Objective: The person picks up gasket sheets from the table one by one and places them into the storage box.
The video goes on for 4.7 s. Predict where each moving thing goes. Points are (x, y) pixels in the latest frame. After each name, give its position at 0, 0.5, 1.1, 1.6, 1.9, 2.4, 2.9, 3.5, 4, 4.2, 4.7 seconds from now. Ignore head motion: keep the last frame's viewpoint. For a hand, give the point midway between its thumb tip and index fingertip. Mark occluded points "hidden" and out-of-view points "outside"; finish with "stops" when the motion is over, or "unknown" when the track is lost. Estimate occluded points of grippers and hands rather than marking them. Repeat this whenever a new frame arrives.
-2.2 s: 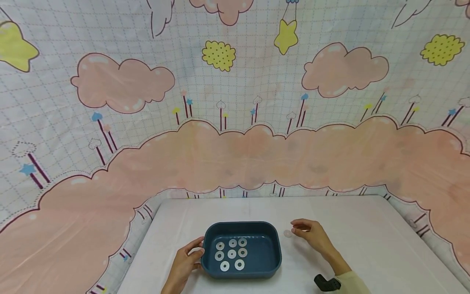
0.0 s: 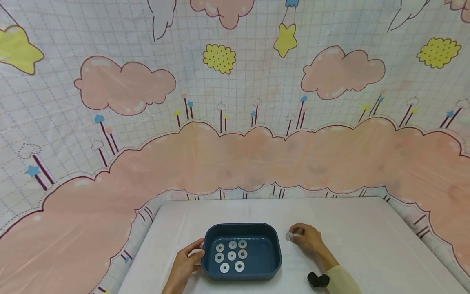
silver ring gasket: (289, 236) (291, 240) (290, 234) (286, 233) (282, 231) (272, 231) (261, 235) (255, 238) (255, 239) (258, 241) (258, 245)
right hand: (286, 235) (287, 236) (286, 231) (282, 230) (279, 228) (269, 227) (258, 231) (252, 236) (252, 236) (252, 236) (253, 232)

